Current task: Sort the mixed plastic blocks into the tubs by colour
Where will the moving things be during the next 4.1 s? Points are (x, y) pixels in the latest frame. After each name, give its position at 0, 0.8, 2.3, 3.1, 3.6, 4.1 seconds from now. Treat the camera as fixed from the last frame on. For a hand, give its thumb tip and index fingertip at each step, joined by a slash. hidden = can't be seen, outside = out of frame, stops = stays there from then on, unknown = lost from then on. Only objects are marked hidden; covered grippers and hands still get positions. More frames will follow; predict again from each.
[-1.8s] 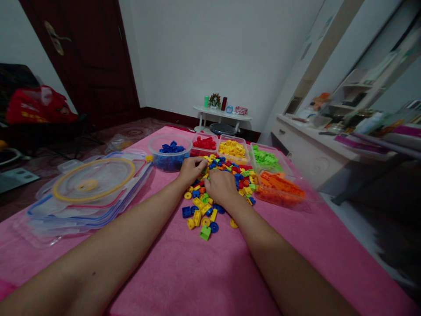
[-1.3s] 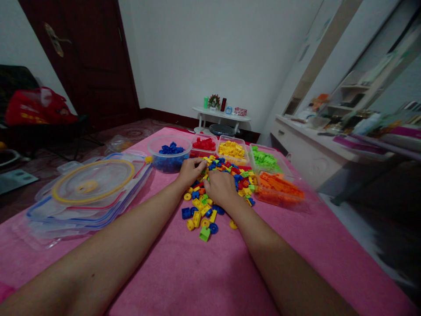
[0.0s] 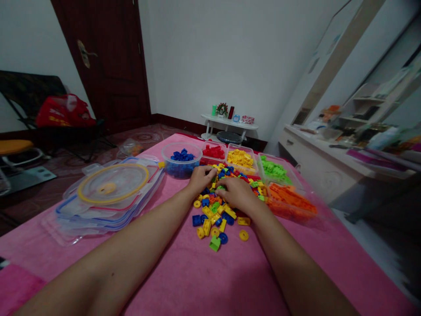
small green block: (220, 188) hidden (279, 151) hidden hidden hidden
left hand: (216, 170)/(216, 177) (219, 162)/(221, 165) (224, 169)/(225, 171) (227, 188)/(237, 184) (226, 178)/(228, 180) (221, 170)/(223, 170)
right hand: (218, 191)/(218, 188) (232, 176)/(231, 175) (268, 155)/(276, 150) (241, 185)/(237, 181) (240, 183)/(235, 177) (241, 177)/(236, 170)

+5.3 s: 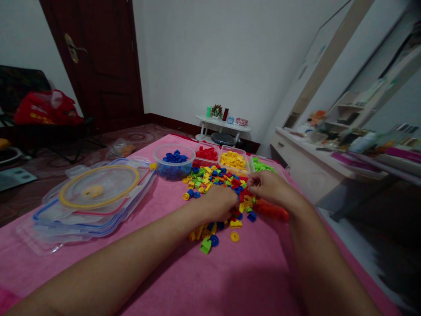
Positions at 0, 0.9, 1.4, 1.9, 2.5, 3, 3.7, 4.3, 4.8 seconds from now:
red block: hidden (239, 197) (222, 183) hidden hidden hidden hidden hidden hidden
red block: hidden hidden hidden hidden hidden hidden hidden (234, 183) (226, 171)
left hand: (231, 214)/(236, 213) (238, 205)/(238, 203) (225, 172)/(229, 176) (232, 150)/(232, 147) (239, 180)/(238, 176) (228, 185)/(230, 183) (222, 162)/(226, 168) (221, 161)/(225, 168) (225, 164)/(229, 168)
right hand: (253, 189)/(250, 191) (250, 173)/(246, 169) (244, 169)/(240, 166) (265, 160)/(262, 158) (253, 171)/(247, 169) (242, 193)/(235, 191) (235, 175)/(231, 168) (233, 183)/(229, 178) (237, 167)/(236, 160)

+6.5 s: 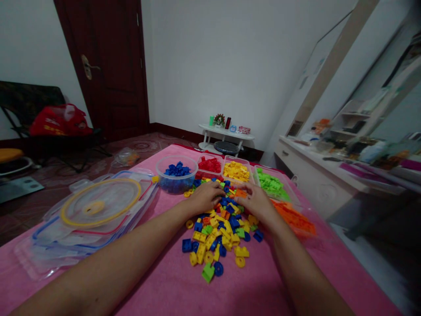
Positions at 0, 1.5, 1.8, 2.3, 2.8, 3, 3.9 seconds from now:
right hand: (235, 198)/(236, 190) (236, 202)/(231, 192) (257, 188)/(253, 178) (286, 200)/(285, 196) unknown

